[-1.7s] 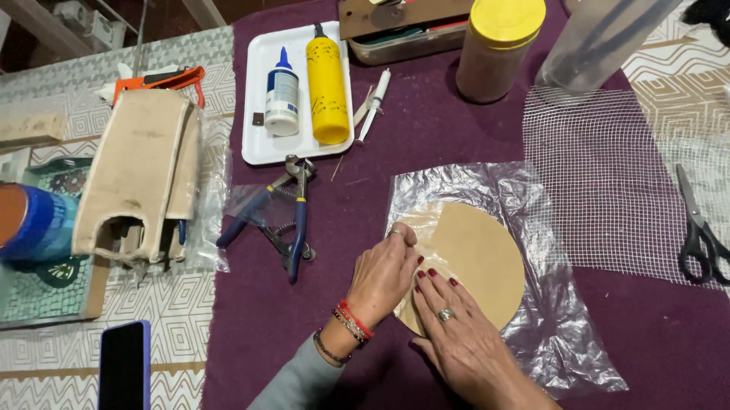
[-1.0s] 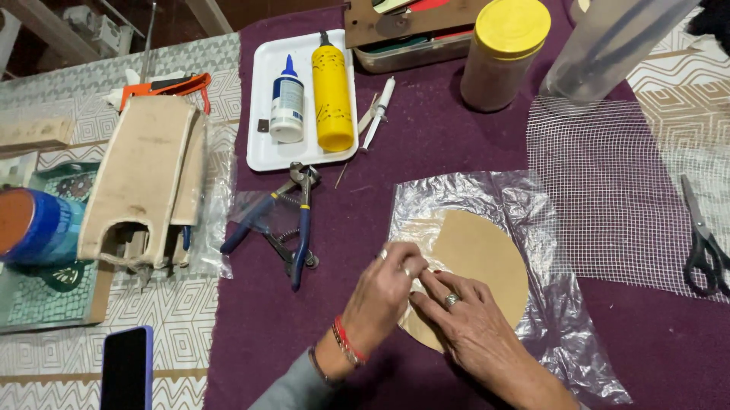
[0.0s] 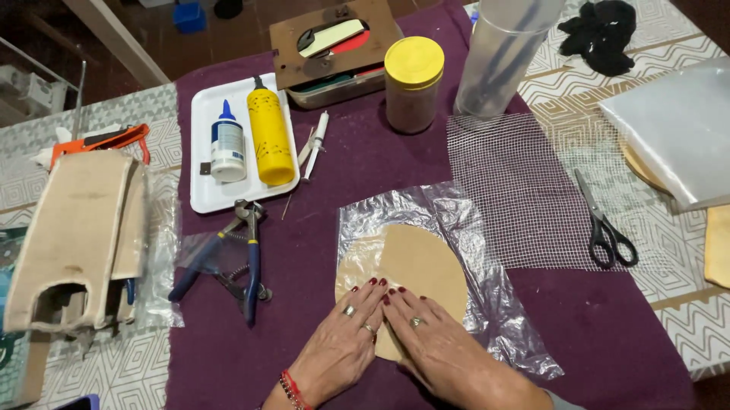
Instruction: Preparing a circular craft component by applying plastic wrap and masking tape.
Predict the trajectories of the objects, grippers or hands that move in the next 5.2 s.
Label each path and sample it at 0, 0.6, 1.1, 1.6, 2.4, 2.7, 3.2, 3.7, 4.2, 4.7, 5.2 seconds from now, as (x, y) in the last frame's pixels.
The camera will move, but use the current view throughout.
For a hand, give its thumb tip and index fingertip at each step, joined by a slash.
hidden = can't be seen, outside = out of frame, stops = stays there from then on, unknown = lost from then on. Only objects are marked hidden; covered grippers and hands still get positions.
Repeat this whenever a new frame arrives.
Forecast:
clear plastic wrap sheet: (431, 281) (414, 274) (416, 272) (427, 285) (430, 292) stops
roll of masking tape: hidden hidden hidden (552, 151) (396, 269) (369, 277) (366, 278) (370, 278) stops
left hand: (374, 339)/(383, 300) (385, 294)/(391, 291) (390, 296)/(395, 293) (386, 313)/(392, 296) (377, 334)/(349, 290) (377, 325)/(359, 291) (371, 319)/(371, 302) (377, 320)/(377, 301) (376, 318)/(377, 304) (384, 323)/(376, 305) (382, 321)/(370, 306)
right hand: (398, 351)/(389, 304) (504, 77)/(504, 60) (507, 72)/(511, 69) (540, 200)/(544, 172) (396, 320)/(394, 286) (393, 324)/(375, 298) (382, 327)/(413, 299) (391, 323)/(418, 301) (412, 301)/(406, 284) (406, 298)/(413, 285) (417, 358)/(423, 351)

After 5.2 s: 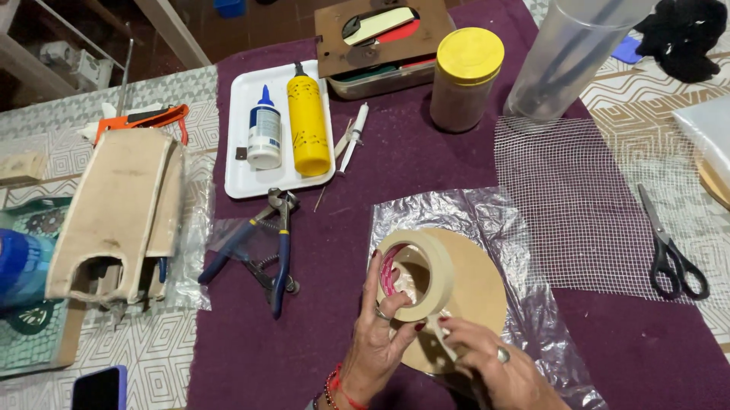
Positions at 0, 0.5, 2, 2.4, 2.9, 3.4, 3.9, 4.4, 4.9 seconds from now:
clear plastic wrap sheet: (477, 296) (477, 296) (477, 296) (477, 296) (477, 296) (464, 291) (465, 297) (463, 287) (462, 284)
roll of masking tape: (415, 274) (422, 280) (414, 285) (408, 280) (389, 266) (331, 245) stops
small strip of masking tape: (443, 337) (449, 331) (440, 330) (486, 315) (467, 313) (450, 312) (435, 311) (426, 303) (427, 280)
left hand: (423, 323)/(412, 305) (431, 326)/(421, 309) (425, 329)/(415, 298) (422, 322)/(409, 292) (378, 308)/(386, 289) (353, 274)/(346, 266) (370, 329)/(378, 298) (352, 312)/(381, 303) (377, 313)/(382, 296)
right hand: (457, 365)/(464, 359) (448, 341)/(492, 324) (432, 348)/(429, 337) (500, 329)/(496, 318) (425, 362)/(414, 343) (425, 334)/(405, 293) (418, 313)/(433, 301) (402, 300)/(421, 297) (396, 288)/(424, 279)

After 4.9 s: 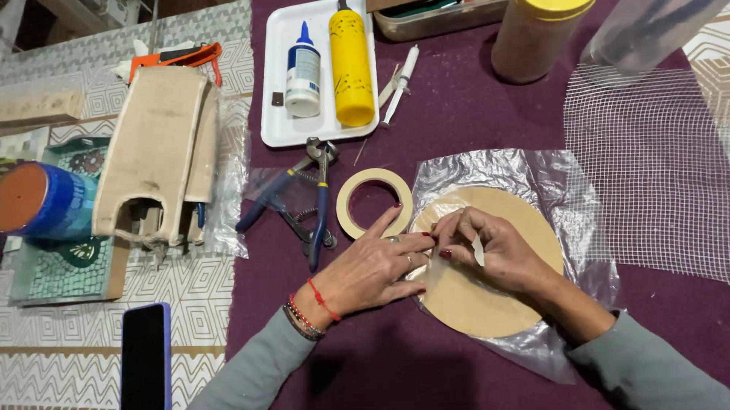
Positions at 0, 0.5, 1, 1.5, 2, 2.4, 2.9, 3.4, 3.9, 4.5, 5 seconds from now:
round tan wooden disc: (486, 261) (482, 265) (475, 273) stops
clear plastic wrap sheet: (512, 256) (511, 263) (505, 273) (503, 274) (501, 269) (503, 269) (506, 273) (504, 273) stops
small strip of masking tape: (478, 251) (522, 229) (515, 230) (520, 228) (522, 221) (523, 212) (459, 274) (438, 267) (426, 275) (430, 260) (432, 260)
left hand: (419, 280)/(425, 263) (424, 275)/(425, 260) (427, 275)/(431, 266) (433, 297)/(429, 292) (438, 270)/(444, 237) (451, 259)/(429, 258) (432, 267)/(434, 262) (426, 285)/(433, 264) (425, 286)/(425, 235) (428, 286)/(425, 270) (424, 288)/(436, 272)
right hand: (442, 256)/(475, 250) (492, 236)/(519, 223) (481, 239)/(512, 212) (480, 238)/(519, 213) (478, 230)/(529, 214) (481, 231)/(530, 208) (468, 271)/(456, 273) (446, 273)/(451, 279) (435, 272)/(442, 271) (433, 270)/(448, 229) (446, 248)/(469, 231)

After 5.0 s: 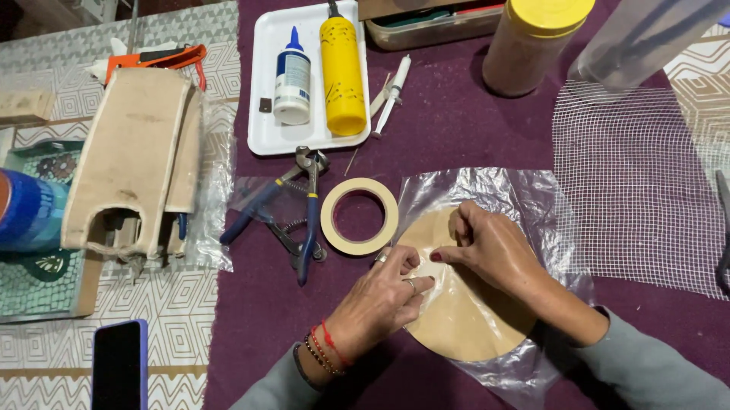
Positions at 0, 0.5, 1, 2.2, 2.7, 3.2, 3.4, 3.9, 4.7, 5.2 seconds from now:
round tan wooden disc: (467, 282) (467, 282) (467, 282) (467, 282) (467, 282) (467, 282) (467, 282) (467, 282) (470, 282) (477, 293)
left hand: (416, 298)/(428, 282) (416, 301)/(429, 282) (420, 299)/(428, 282) (433, 313)/(423, 294) (434, 317)/(422, 286) (431, 316)/(424, 292) (428, 317)/(421, 292) (430, 319)/(431, 284) (393, 286)/(394, 258) (408, 267)/(416, 240)
right hand: (437, 257)/(461, 240) (454, 225)/(473, 219) (463, 290)/(469, 275) (463, 305)/(471, 291) (458, 327)/(433, 290) (457, 328)/(450, 305) (458, 315)/(461, 302) (475, 292)/(464, 273) (526, 251)/(524, 232) (521, 290)/(532, 261)

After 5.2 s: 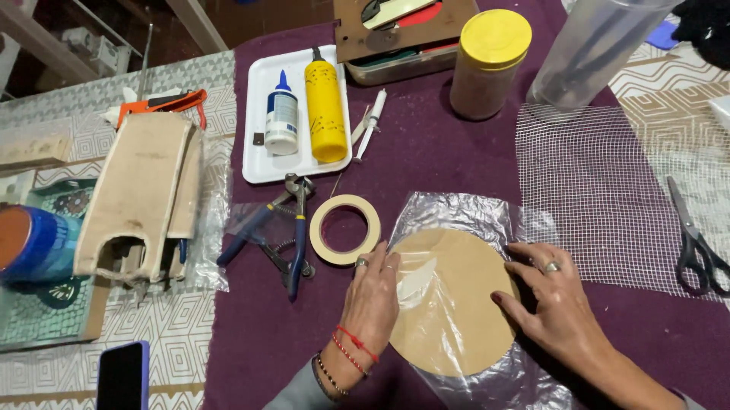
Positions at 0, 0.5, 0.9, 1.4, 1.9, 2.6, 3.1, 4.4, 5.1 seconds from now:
left hand: (389, 281)/(395, 256) (398, 218)/(402, 201) (400, 187)/(438, 186) (404, 209)/(406, 207) (420, 197)/(414, 169) (427, 228)/(432, 207) (434, 252)/(447, 236) (455, 309)/(447, 260) (451, 304)/(451, 265)
right hand: (495, 297)/(504, 269) (485, 297)/(484, 254) (424, 326)/(407, 275) (422, 331)/(402, 277) (418, 320)/(406, 258) (428, 275)/(419, 244) (458, 252)/(448, 234) (477, 224)/(472, 214) (463, 225)/(467, 218)

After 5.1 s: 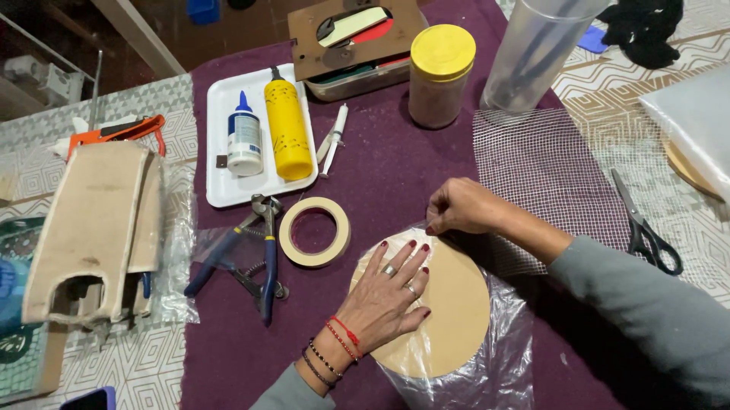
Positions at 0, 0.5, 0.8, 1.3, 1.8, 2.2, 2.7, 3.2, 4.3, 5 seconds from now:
clear plastic wrap sheet: (446, 315) (446, 317) (445, 317) (443, 322) (442, 326) (442, 325) (429, 327) (429, 328) (431, 331) (422, 329)
left hand: (426, 312)/(423, 274) (426, 310)/(424, 271) (426, 310)/(423, 271) (422, 312)/(420, 282) (421, 314)/(440, 277) (419, 314)/(438, 281) (421, 312)/(439, 279) (420, 313)/(437, 284) stops
right hand: (432, 233)/(435, 226) (437, 236)/(437, 240) (433, 256)/(425, 245) (442, 290)/(433, 273) (478, 259)/(501, 247) (500, 266)/(503, 240) (457, 297)/(451, 286) (453, 301)/(459, 316) (483, 273)/(472, 261) (442, 285)/(439, 262)

